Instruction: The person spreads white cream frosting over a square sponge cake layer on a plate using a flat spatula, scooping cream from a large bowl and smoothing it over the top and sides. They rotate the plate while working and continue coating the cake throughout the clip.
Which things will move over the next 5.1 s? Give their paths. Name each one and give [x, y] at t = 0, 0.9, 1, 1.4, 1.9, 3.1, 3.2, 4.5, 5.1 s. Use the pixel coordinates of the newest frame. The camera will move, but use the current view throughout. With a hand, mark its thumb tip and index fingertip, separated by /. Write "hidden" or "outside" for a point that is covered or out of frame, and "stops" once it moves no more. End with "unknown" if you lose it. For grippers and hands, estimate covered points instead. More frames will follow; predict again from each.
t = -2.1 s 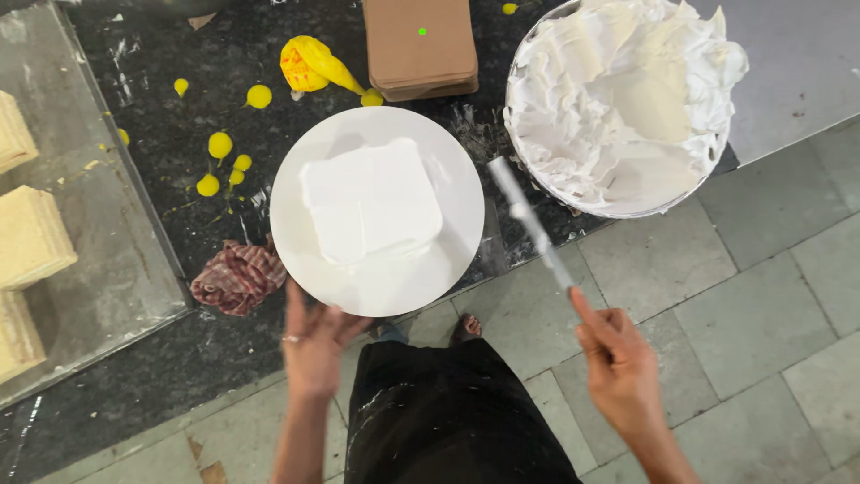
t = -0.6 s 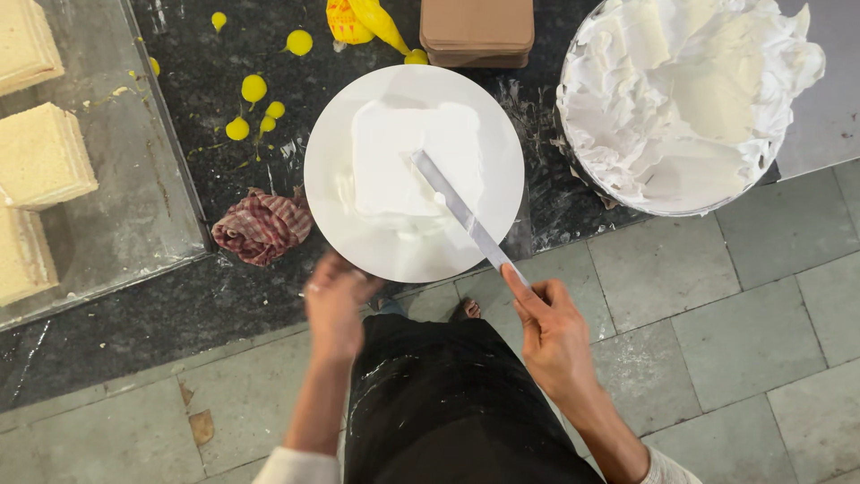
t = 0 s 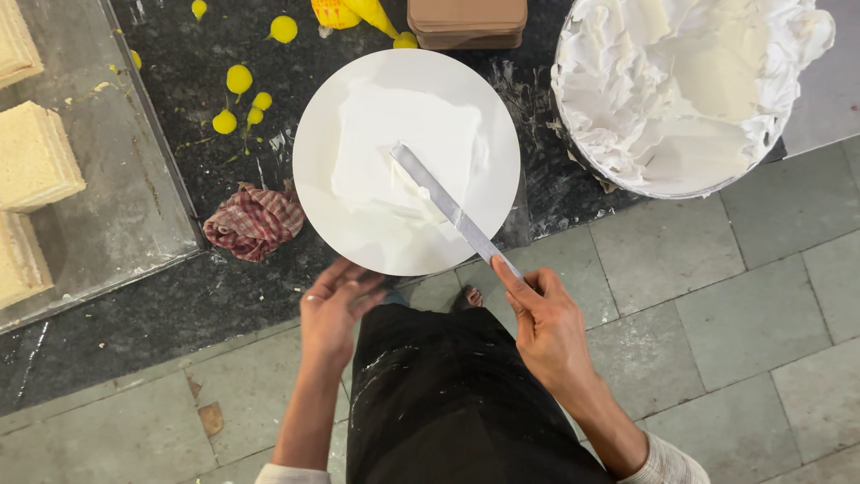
flat metal spatula: [453, 211] [449, 211] [449, 212] [444, 214] hidden [620, 181] [608, 227] [470, 174] [464, 179]
round white turntable plate: [406, 163] [402, 162] [402, 163] [403, 161] [395, 164] [388, 171] [390, 170] [411, 177] [408, 177]
square white frosted cake: [406, 148] [402, 150] [403, 149] [397, 152] [389, 155] [383, 157] [385, 158] [401, 170] [398, 175]
left hand: [355, 284]/[355, 257] [430, 325]/[429, 304] [431, 327]/[432, 306] [425, 333]/[426, 309] [417, 328]/[419, 304] [340, 262]/[342, 248] [344, 259]/[347, 246] [333, 254]/[301, 217] [325, 252]/[295, 214]
right hand: [510, 296]/[495, 258] [506, 294]/[491, 255] [506, 293]/[491, 256] [505, 294]/[487, 256] [524, 357]/[496, 339] [609, 281]/[622, 237] [608, 327]/[618, 276] [484, 269]/[489, 231] [478, 273]/[482, 233]

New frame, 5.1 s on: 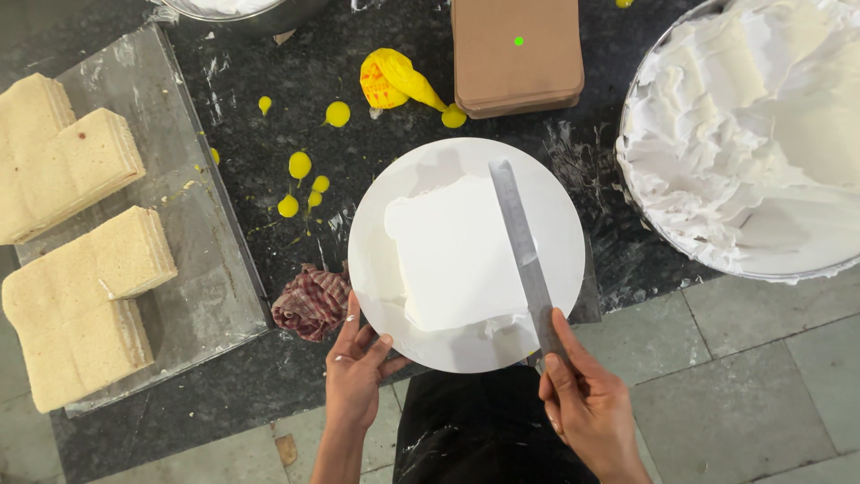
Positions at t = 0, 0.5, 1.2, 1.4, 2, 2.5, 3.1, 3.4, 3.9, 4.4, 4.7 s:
flat metal spatula: [527, 258] [518, 253] [697, 309] [715, 372] [672, 333] [456, 334] [537, 276] [521, 266] [520, 273] [603, 246] [694, 276]
round white turntable plate: [466, 255] [460, 256] [438, 253] [438, 253] [443, 250] [462, 272] [455, 259] [454, 259] [452, 259] [446, 257] [443, 256]
square white frosted cake: [457, 254] [450, 255] [428, 245] [429, 244] [436, 241] [453, 264] [441, 256] [437, 261] [435, 260] [430, 257] [431, 252]
left hand: [387, 337]/[357, 295] [383, 342]/[354, 297] [390, 349]/[353, 305] [398, 350]/[362, 309] [410, 349]/[393, 324] [495, 427]/[507, 390] [384, 346]/[353, 308] [385, 348]/[353, 313] [381, 348]/[350, 313] [379, 347]/[347, 308] [383, 349]/[354, 313]
right hand: [548, 365]/[550, 316] [536, 357]/[544, 310] [705, 387]/[686, 408] [739, 450]/[721, 453] [678, 444]/[688, 396] [550, 464]/[530, 407] [559, 393]/[564, 335] [542, 382]/[545, 328] [536, 379]/[539, 328] [604, 351]/[629, 304] [700, 354]/[683, 373]

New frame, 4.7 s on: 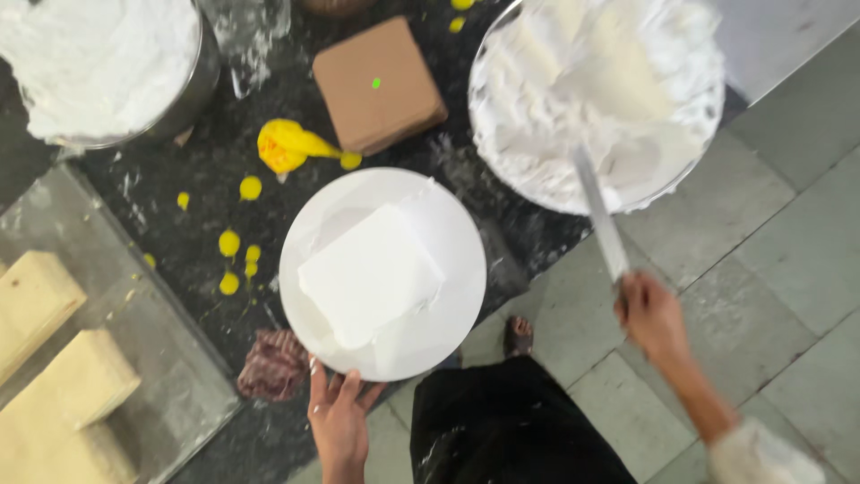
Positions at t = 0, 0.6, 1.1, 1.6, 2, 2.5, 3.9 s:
flat metal spatula: [601, 219] [589, 214] [585, 273] [374, 396] [438, 261] [429, 259] [609, 304]
square white frosted cake: [371, 274] [373, 262] [382, 258] [378, 266] [376, 273] [376, 275] [366, 269]
left hand: [353, 376]/[321, 353] [362, 371]/[353, 352] [389, 394]/[377, 379] [271, 391]/[253, 360] [340, 373]/[309, 342] [339, 373]/[312, 344] [366, 389]/[348, 364]
right hand: [628, 282]/[623, 305] [610, 284]/[610, 238] [625, 371]/[614, 333] [503, 444]/[457, 398] [485, 347]/[476, 301] [474, 345]/[466, 301] [645, 366]/[637, 380]

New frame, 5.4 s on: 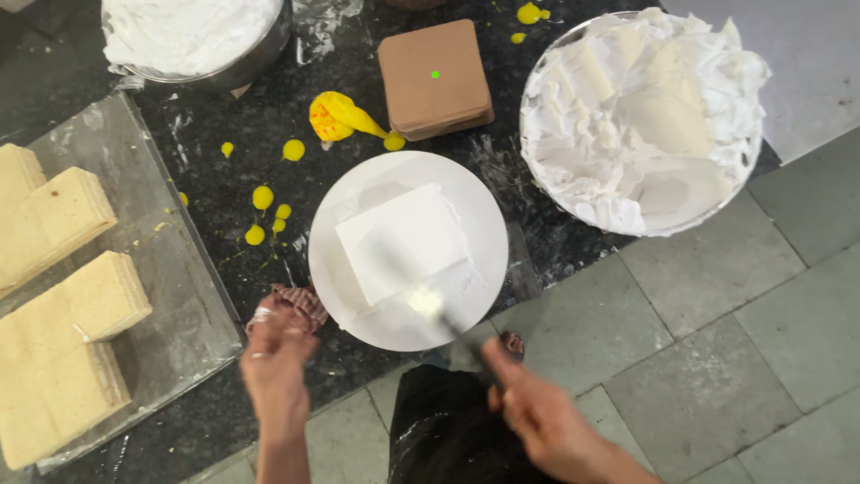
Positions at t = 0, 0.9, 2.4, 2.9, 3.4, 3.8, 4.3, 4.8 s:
flat metal spatula: [430, 302] [467, 252] [604, 330] [538, 305] [528, 251] [511, 356] [499, 349] [533, 320]
left hand: [295, 325]/[275, 296] [346, 335]/[323, 307] [382, 349]/[372, 330] [398, 342]/[389, 325] [368, 332]/[359, 318] [390, 338]/[385, 326] [366, 331]/[356, 320] [368, 332]/[364, 321]
right hand: [506, 398]/[490, 339] [493, 333]/[489, 291] [628, 398]/[624, 388] [590, 373]/[582, 332] [573, 313]/[564, 276] [587, 417]/[568, 376] [568, 410]/[549, 369] [582, 381]/[571, 342]

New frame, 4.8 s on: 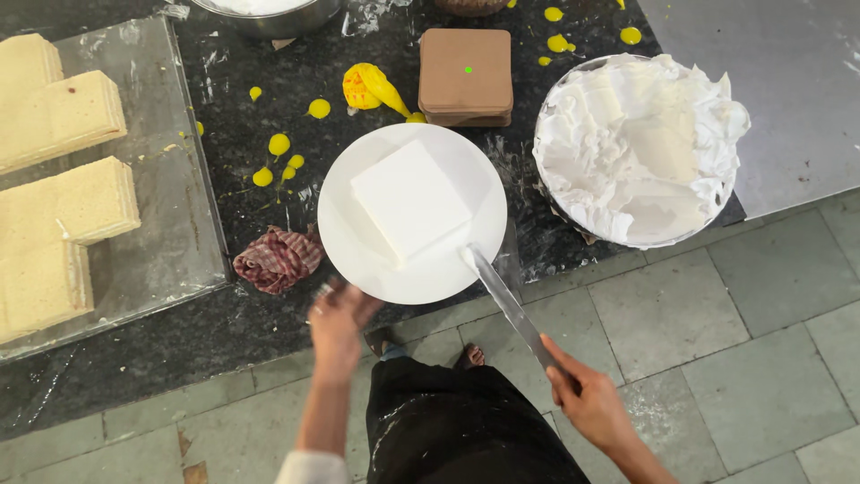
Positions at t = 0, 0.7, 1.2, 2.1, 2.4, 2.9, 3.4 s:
flat metal spatula: [511, 309] [661, 298] [584, 349] [609, 343] [572, 323] [524, 223] [524, 223]
clear plastic scraper: [509, 255] [509, 255] [509, 255] [506, 248] [503, 262] [510, 323] [517, 288]
left hand: [354, 290]/[352, 280] [301, 272]/[262, 277] [278, 271]/[263, 272] [513, 290]/[523, 262] [502, 309]/[514, 286] [490, 352]/[502, 311] [335, 240]/[337, 231]
right hand: [545, 371]/[541, 335] [670, 347]/[682, 320] [600, 423]/[621, 383] [624, 436]/[626, 392] [597, 395]/[598, 365] [500, 319]/[495, 296] [513, 270]/[523, 285]

